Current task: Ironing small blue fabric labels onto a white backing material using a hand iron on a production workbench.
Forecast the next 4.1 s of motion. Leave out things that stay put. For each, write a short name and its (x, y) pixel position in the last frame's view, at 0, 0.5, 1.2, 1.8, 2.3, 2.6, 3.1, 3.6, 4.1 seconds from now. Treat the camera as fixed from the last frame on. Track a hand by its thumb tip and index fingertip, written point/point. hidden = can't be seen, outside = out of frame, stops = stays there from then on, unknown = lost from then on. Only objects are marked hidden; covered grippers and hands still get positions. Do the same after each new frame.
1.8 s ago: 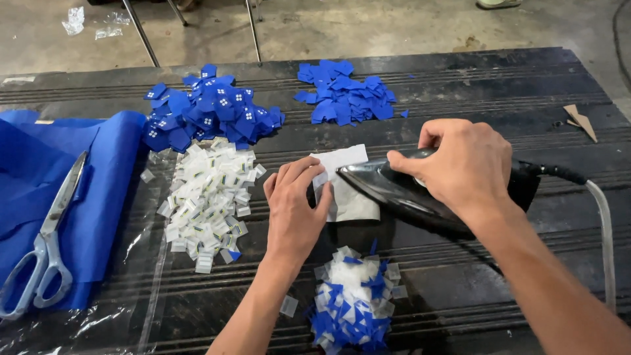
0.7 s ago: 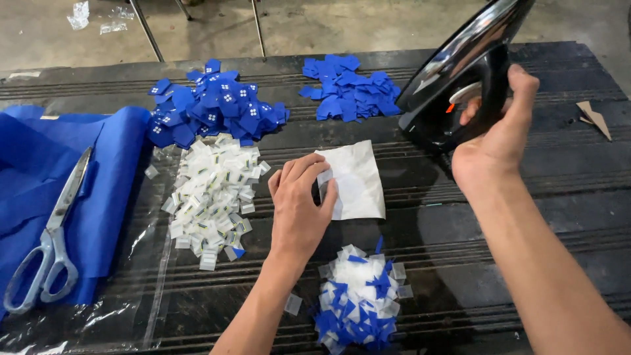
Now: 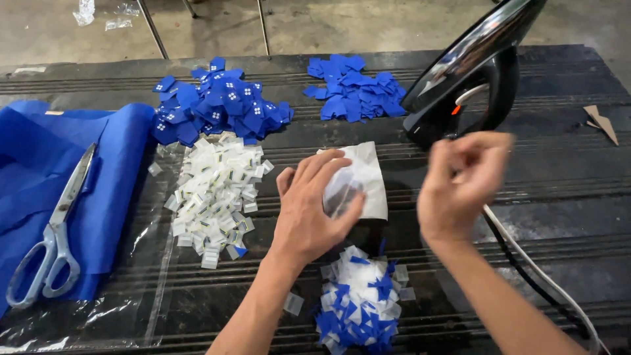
white pressing cloth: (355, 181) (358, 181) (352, 161) (351, 156) (322, 150) (308, 160) (304, 159) (299, 165) (299, 165)
left hand: (362, 197)/(353, 169) (360, 220)/(356, 178) (343, 174)/(344, 174) (340, 169)/(343, 162) (307, 178)/(323, 154) (316, 193)/(312, 173) (314, 175)/(312, 165) (346, 182)/(345, 151) (346, 178)/(347, 151)
right hand: (446, 146)/(457, 152) (399, 162)/(405, 162) (386, 170)/(385, 178) (353, 183)/(353, 178) (351, 181)/(361, 182) (355, 178)/(364, 177) (351, 177)/(362, 160) (353, 179)/(358, 154) (356, 180)/(359, 172)

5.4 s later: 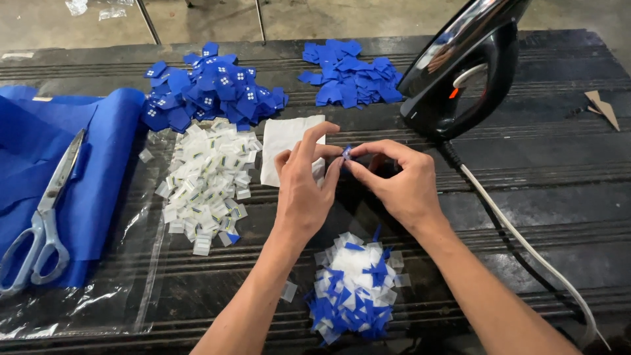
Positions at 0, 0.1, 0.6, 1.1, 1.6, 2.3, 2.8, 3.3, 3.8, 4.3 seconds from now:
clear backing film square: hidden hidden hidden hidden (359, 153) (344, 240) (350, 228) stops
left hand: (339, 162)/(339, 128) (338, 162)/(338, 128) (339, 160)/(336, 126) (339, 160)/(335, 125) (334, 156)/(336, 136) (333, 153)/(335, 139) (325, 156)/(323, 129) (335, 155)/(329, 131) (334, 154)/(327, 127) (337, 157)/(326, 126)
right hand: (342, 165)/(349, 151) (343, 166)/(350, 152) (343, 161)/(349, 151) (351, 152)/(352, 147) (362, 155)/(362, 146) (350, 239)/(341, 238) (341, 159)/(353, 119) (346, 154)/(346, 147) stops

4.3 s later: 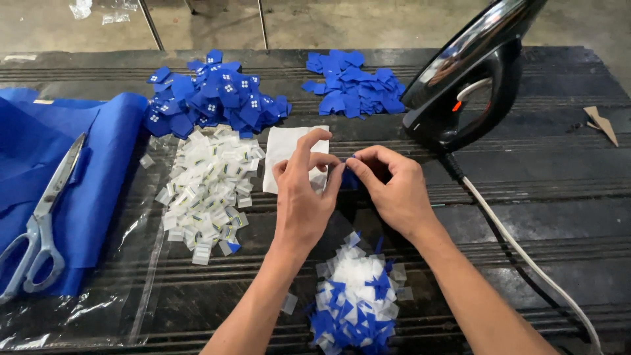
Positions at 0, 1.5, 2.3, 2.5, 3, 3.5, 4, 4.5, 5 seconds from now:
blue fabric label with white logo: (347, 173) (349, 169) (344, 168) (342, 168) (279, 132) (230, 99) hidden hidden hidden
left hand: (341, 168)/(331, 136) (338, 170)/(328, 134) (344, 167)/(342, 159) (341, 166)/(340, 162) (269, 131)/(268, 122) (238, 105)/(238, 100) (273, 141)/(275, 130) (331, 187)/(329, 172) (331, 182)/(326, 176)
right hand: (350, 160)/(349, 162) (358, 153)/(348, 165) (340, 169)/(341, 168) (342, 170)/(345, 168) (344, 168)/(344, 172) stops

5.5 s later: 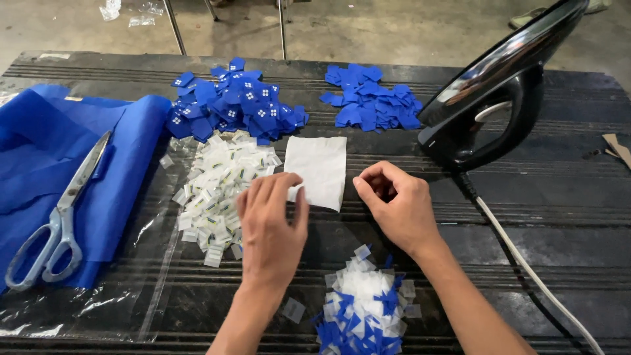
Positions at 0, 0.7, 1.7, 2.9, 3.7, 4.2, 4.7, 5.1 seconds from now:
left hand: (298, 193)/(303, 184) (221, 193)/(210, 172) (179, 179)/(182, 168) (199, 183)/(202, 166) (184, 180)/(190, 167) (210, 210)/(195, 182) (202, 198)/(187, 171) (199, 195)/(186, 165)
right hand: (357, 181)/(358, 186) (238, 202)/(233, 166) (243, 158)/(232, 161) (222, 160)/(215, 165) (245, 162)/(233, 165) (227, 184)/(227, 170) (234, 159)/(237, 161) (236, 165)/(231, 166)

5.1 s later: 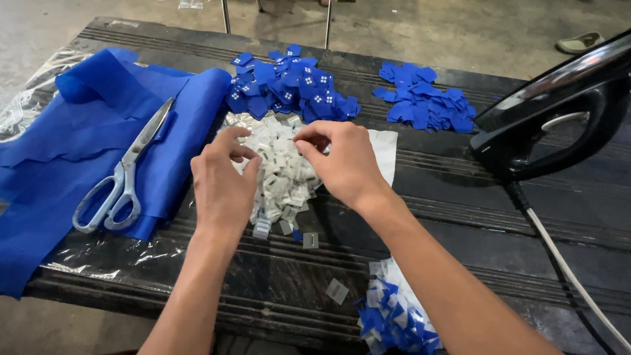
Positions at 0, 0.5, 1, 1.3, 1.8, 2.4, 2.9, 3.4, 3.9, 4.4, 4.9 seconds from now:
left hand: (257, 167)/(250, 136) (275, 155)/(261, 123) (273, 148)/(273, 129) (297, 151)/(292, 128) (277, 164)/(271, 134) (267, 150)/(273, 132) (255, 139)/(265, 124) (247, 159)/(254, 149) (248, 156)/(252, 150) (249, 155)/(254, 149) (256, 148)/(261, 139)
right hand: (299, 142)/(293, 143) (295, 149)/(290, 142) (306, 151)/(300, 139) (305, 146)/(300, 135) (310, 172)/(303, 168) (282, 153)/(276, 133) (278, 140)/(272, 135) (282, 137)/(276, 138) (276, 142)/(272, 134) (273, 151)/(277, 157) (306, 153)/(299, 147)

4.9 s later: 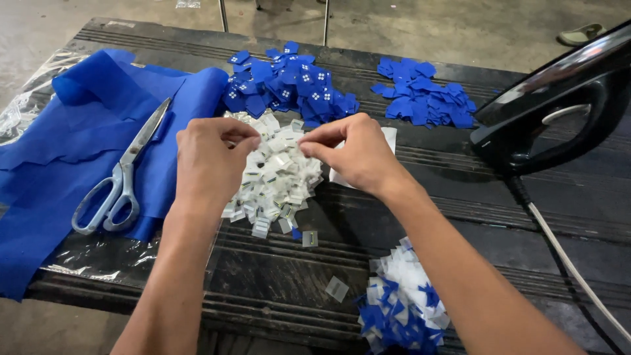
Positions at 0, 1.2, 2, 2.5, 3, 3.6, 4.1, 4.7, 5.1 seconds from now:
translucent transfer label: hidden (272, 135) (322, 138) (379, 153) (391, 172) hidden hidden hidden hidden
plain blue fabric label: hidden hidden hidden hidden hidden (426, 146) (425, 159) (424, 162) (429, 163)
left hand: (255, 145)/(259, 136) (254, 154)/(257, 143) (312, 151)/(323, 135) (377, 159)/(380, 150) (392, 175)/(399, 171) (405, 178)/(413, 177) (409, 156)/(407, 157) (420, 167)/(423, 163) (409, 175)/(412, 176)
right hand: (305, 150)/(298, 144) (278, 134)/(277, 135) (325, 142)/(323, 130) (376, 159)/(377, 153) (413, 142)/(417, 127) (430, 154)/(435, 146) (432, 163)/(432, 158) (424, 171)/(432, 166) (437, 167)/(435, 168)

